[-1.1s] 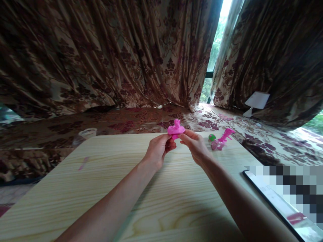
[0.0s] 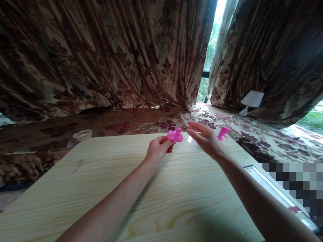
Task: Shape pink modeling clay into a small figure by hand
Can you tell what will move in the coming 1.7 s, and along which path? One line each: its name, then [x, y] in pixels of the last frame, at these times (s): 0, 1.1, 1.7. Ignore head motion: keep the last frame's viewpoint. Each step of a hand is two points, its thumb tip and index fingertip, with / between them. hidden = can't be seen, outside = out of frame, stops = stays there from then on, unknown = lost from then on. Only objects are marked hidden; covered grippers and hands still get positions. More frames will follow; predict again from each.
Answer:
right hand: [188, 133]/[186, 126] [177, 132]/[176, 128] [180, 139]/[177, 142]

